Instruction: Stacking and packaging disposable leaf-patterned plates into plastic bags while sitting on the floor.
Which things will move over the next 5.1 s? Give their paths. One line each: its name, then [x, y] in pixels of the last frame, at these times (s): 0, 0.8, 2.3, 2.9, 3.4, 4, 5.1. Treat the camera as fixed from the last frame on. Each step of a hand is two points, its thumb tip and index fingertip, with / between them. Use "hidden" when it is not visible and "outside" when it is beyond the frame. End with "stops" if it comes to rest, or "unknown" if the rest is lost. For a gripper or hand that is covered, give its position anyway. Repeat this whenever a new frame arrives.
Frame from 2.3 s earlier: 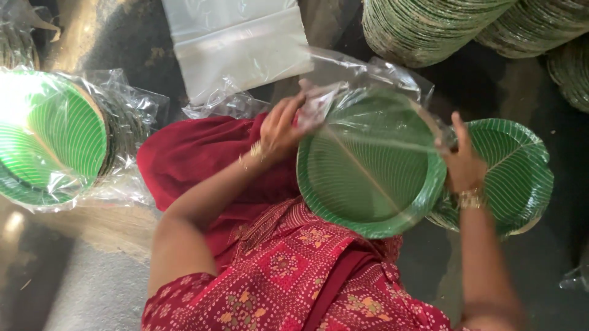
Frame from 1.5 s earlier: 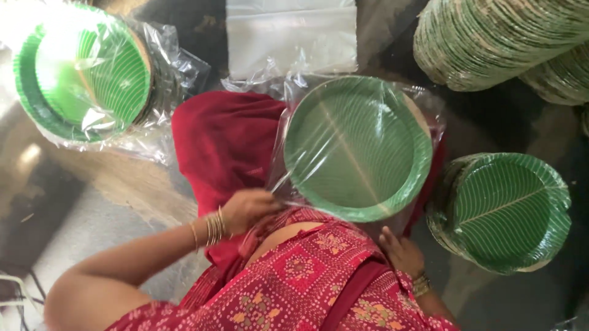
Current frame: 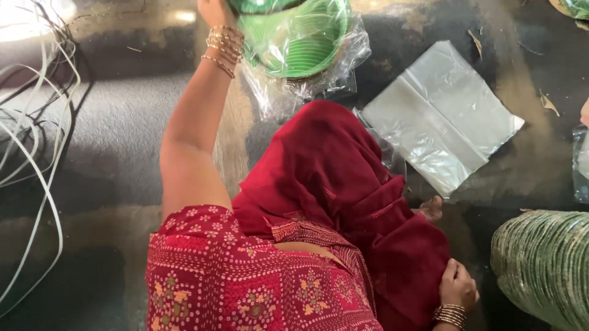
stack of green leaf-patterned plates: hidden hidden outside outside [459, 318] [454, 287] [444, 321]
clear plastic bag: hidden outside [326, 1] stops
green plates with dented rim: outside outside outside outside outside outside [456, 324]
right hand: [452, 260]/[453, 264] [575, 306]/outside [521, 330]/[532, 311] outside outside outside [403, 283]/[424, 269]

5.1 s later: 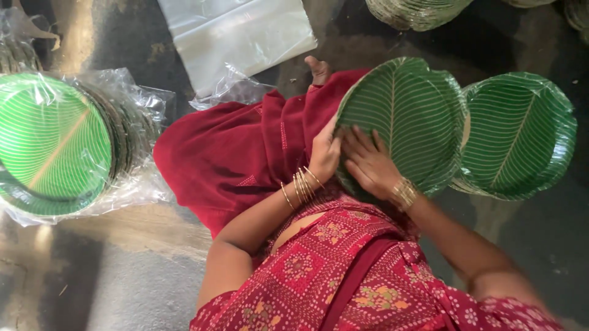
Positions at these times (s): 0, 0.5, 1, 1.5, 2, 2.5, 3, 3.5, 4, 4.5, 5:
stack of green leaf-patterned plates: [398, 138] [397, 144] [400, 146] [404, 146] [409, 143] [406, 140] [413, 140] [410, 144] [397, 151] [398, 137] [394, 141]
green plates with dented rim: [401, 129] [397, 142] [400, 144] [405, 144] [411, 141] [407, 138] [414, 137] [410, 142] [397, 150] [399, 136] [394, 140]
left hand: [339, 131]/[338, 108] [343, 111]/[336, 96] [344, 115]/[334, 101] [345, 118]/[339, 105] [345, 129]/[341, 119] [345, 117]/[339, 117] [350, 135]/[340, 142] [344, 135]/[343, 123] [339, 143]/[338, 129] [336, 141]/[332, 126] [332, 143]/[329, 123]
right hand: [349, 163]/[343, 136] [352, 127]/[350, 97] [352, 132]/[350, 104] [361, 121]/[362, 92] [370, 110]/[377, 82] [370, 104]/[383, 77] [395, 93]/[417, 71] [389, 102]/[414, 75] [422, 171]/[451, 158] [411, 146]/[402, 152] outside

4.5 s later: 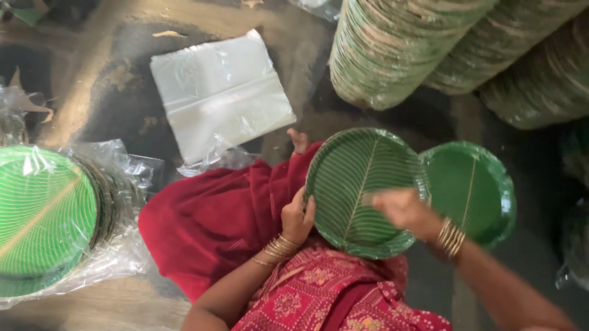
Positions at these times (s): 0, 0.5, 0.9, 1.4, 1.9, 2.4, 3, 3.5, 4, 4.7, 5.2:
stack of green leaf-patterned plates: [366, 193] [364, 196] [363, 196] [362, 195] [361, 195] [355, 193] [358, 174] [356, 176] [357, 187] [352, 181] [352, 181]
green plates with dented rim: [366, 192] [363, 195] [360, 194] [360, 193] [360, 194] [353, 193] hidden hidden hidden hidden hidden
green leaf-patterned plate: hidden outside outside outside outside outside [357, 172] [356, 176] [357, 186] [352, 180] [352, 180]
clear plastic bag: hidden hidden hidden hidden hidden hidden hidden [217, 112] [214, 109] [307, 146] [316, 146]
left hand: [313, 198]/[309, 185] [309, 200]/[306, 182] [307, 199]/[305, 183] [307, 198]/[305, 182] [305, 198]/[304, 183] [299, 198]/[296, 179] [292, 176]/[297, 162] [294, 168]/[293, 164] [224, 114]/[228, 108] [324, 194]/[330, 183] [283, 193]/[286, 188]
right hand: [376, 200]/[370, 205] outside outside outside outside [445, 3]/outside [356, 231]/[329, 223] [340, 249]/[320, 229] [340, 230]/[331, 222] [375, 139]/[387, 117] [369, 197]/[376, 178]

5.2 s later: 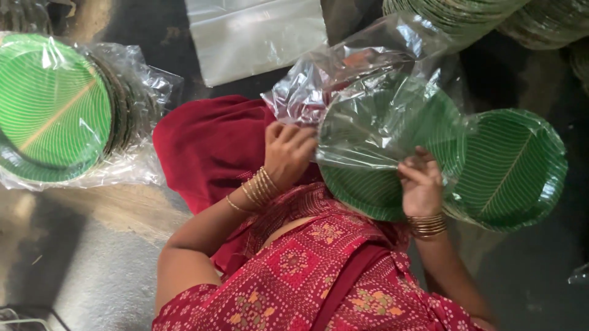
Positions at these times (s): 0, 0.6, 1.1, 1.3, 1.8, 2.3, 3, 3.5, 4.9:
clear plastic bag: [364, 97] [379, 113] [384, 106] [377, 101] [378, 103] [378, 107] [378, 105] [378, 106] [365, 110]
left hand: [312, 145]/[317, 139] [331, 137]/[333, 132] [375, 139]/[380, 130] [369, 142]/[374, 133] [367, 145]/[373, 135] [365, 152]/[374, 141] [364, 159]/[377, 149] [364, 165]/[367, 158] [404, 138]/[400, 118]
right hand: [406, 165]/[419, 147] [471, 138]/[507, 119] [424, 168]/[398, 158] [437, 155]/[427, 140] [436, 155]/[430, 153] [438, 151]/[432, 151] [442, 152]/[438, 154] [452, 152]/[438, 159] [427, 159]/[434, 178]

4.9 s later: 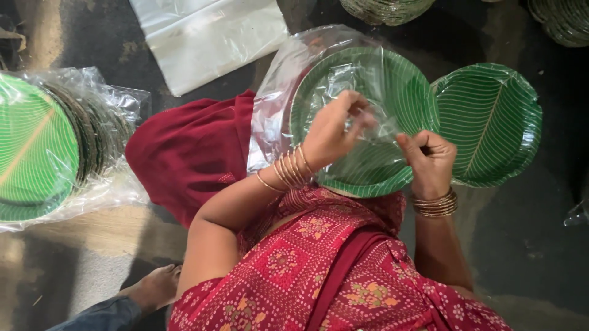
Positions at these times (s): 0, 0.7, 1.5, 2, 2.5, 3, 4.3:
stack of green leaf-patterned plates: [364, 122] [364, 122] [364, 122] [364, 122] [335, 123] [322, 132] outside
green leaf-patterned plate: [364, 121] [364, 121] [364, 121] [364, 121] [335, 123] [322, 131] outside
clear plastic bag: [324, 101] [321, 93] [373, 4] [362, 51] [334, 82] [324, 133] outside
left hand: [371, 120]/[363, 102] [367, 120]/[361, 117] outside [310, 61]/[311, 35] [277, 108]/[277, 93] [254, 229]/[259, 218] outside
right hand: [400, 137]/[411, 155] [399, 132]/[390, 126] [466, 30]/[445, 9] [433, 77]/[445, 43] [412, 117]/[400, 102] [382, 217]/[372, 205] [343, 166]/[337, 143]

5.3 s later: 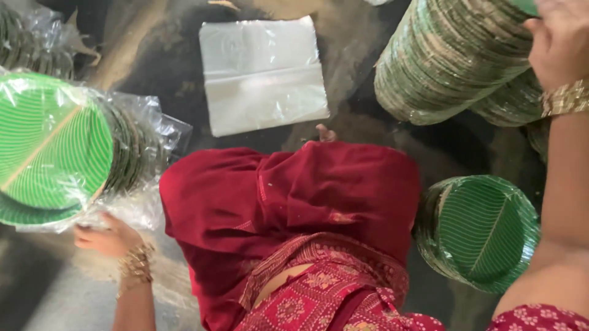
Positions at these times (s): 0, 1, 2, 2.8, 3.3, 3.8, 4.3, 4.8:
few green leaf-patterned plates: [526, 6] [393, 133] [395, 137] [356, 182] [357, 182] [359, 183] [363, 185] [368, 190]
green plates with dented rim: [488, 232] [488, 232] [488, 232] [492, 223] [491, 224] [485, 224] [489, 223] [535, 209]
left hand: [102, 212]/[74, 224] [377, 226]/[372, 158] [228, 130]/[202, 118] [305, 174]/[292, 138] [307, 176]/[304, 146] [309, 178]/[307, 148] [311, 182]/[313, 148] [316, 183]/[326, 165]
right hand: [528, 14]/outside [388, 186]/[385, 171] [427, 201]/[428, 208] [447, 238]/[456, 233] [440, 236]/[445, 232] [435, 230]/[438, 235] [443, 230]/[452, 225] [549, 242]/[548, 240]

